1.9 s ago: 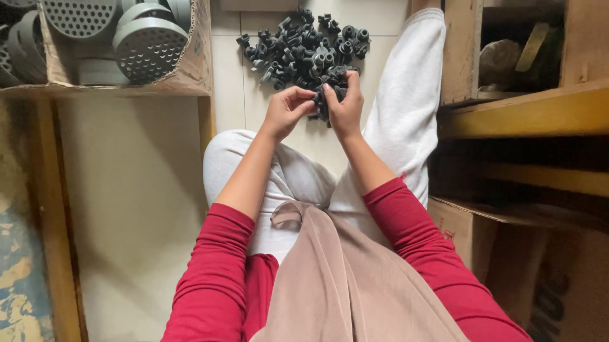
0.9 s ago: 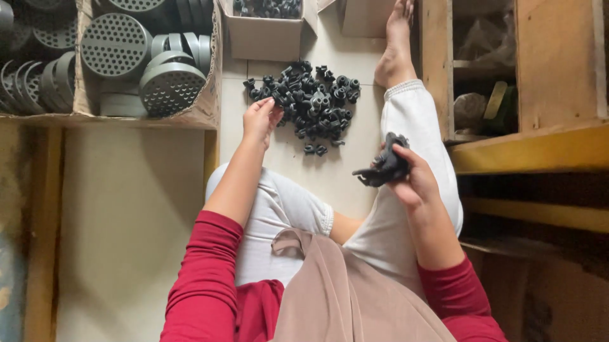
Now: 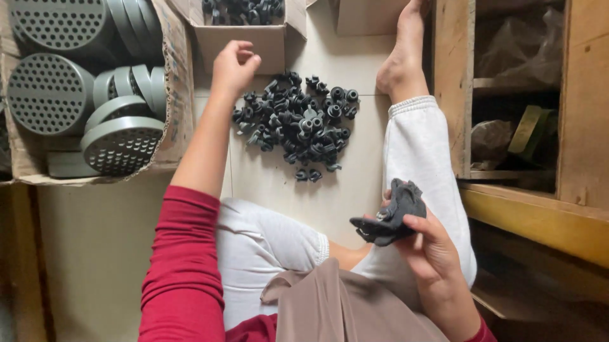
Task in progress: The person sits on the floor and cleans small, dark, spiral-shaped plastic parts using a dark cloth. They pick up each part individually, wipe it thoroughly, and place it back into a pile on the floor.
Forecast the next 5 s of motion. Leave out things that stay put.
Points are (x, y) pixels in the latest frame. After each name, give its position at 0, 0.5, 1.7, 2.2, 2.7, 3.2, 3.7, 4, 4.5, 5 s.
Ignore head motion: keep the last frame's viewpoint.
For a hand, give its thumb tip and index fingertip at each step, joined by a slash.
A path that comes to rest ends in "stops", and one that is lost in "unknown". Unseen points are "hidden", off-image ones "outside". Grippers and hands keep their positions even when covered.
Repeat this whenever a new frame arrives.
dark cloth: (395, 216) (389, 205) (345, 211) (344, 193) (333, 202) (331, 205) (316, 220) (348, 197) (346, 195) (353, 186)
small dark spiral plastic part: (302, 175) hidden (319, 190) (324, 194) (323, 183) (324, 184) (314, 174) (316, 177) (326, 190) (332, 197)
left hand: (257, 58)/(252, 47) (307, 185)/(304, 161) (326, 205)/(316, 179) (324, 200)/(322, 185) (321, 192)/(315, 180) (320, 192)/(316, 182) (308, 181)/(304, 173) (306, 181)/(311, 169) (325, 198)/(323, 181) (326, 200)/(328, 186)
right hand: (406, 219)/(397, 188) (406, 202)/(398, 174) (332, 209)/(341, 195) (343, 195)/(348, 185) (332, 197)/(337, 193) (321, 202)/(329, 194) (315, 218)/(321, 206) (339, 190)/(344, 179) (333, 188)/(341, 185) (347, 175)/(352, 171)

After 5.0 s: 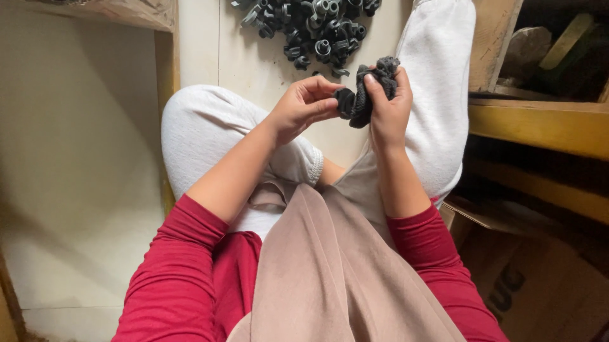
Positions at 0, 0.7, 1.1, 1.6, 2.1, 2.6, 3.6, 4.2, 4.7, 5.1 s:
dark cloth: (373, 89) (366, 99) (362, 101) (373, 92) (368, 92) (360, 102) (364, 95) (361, 95) (349, 102) (350, 95)
small dark spiral plastic part: (345, 101) (330, 83) (337, 85) (342, 97) (342, 92) (334, 79) (340, 92) (326, 79) (335, 91) (326, 92)
left hand: (339, 102)/(342, 88) (330, 90)/(332, 69) (339, 98)/(335, 70) (347, 107)/(344, 81) (339, 101)/(346, 82) (326, 83)/(335, 62) (332, 91)/(336, 84) (317, 79)/(314, 75) (336, 103)/(336, 87) (321, 90)/(325, 87)
right hand: (369, 74)/(375, 70) (354, 89)/(360, 83) (343, 93)/(356, 85) (360, 78)/(371, 76) (357, 77)/(362, 72) (358, 82)/(360, 77) (357, 79)/(364, 74) (357, 80)/(361, 75) (345, 86)/(347, 78) (331, 97)/(340, 84)

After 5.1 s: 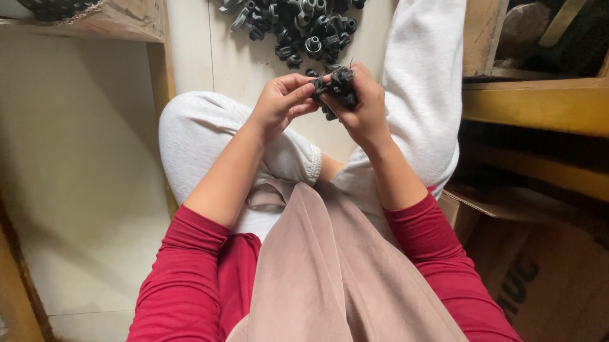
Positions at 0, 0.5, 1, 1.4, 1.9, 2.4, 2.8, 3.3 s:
dark cloth: (340, 89) (360, 92) (355, 88) (342, 87) (335, 90) (349, 84) (340, 90) (333, 95)
left hand: (313, 86)/(317, 84) (314, 89)/(318, 89) (320, 97)/(313, 78) (327, 100)/(316, 87) (315, 87)/(305, 75) (311, 81)/(323, 69) (316, 93)/(320, 84) (316, 90)/(307, 68)
right hand: (320, 93)/(328, 79) (345, 81)/(349, 74) (347, 73)/(356, 69) (331, 81)/(342, 83) (324, 88)/(338, 92) (339, 79)/(341, 74) (335, 94)/(330, 67) (327, 95)/(341, 74)

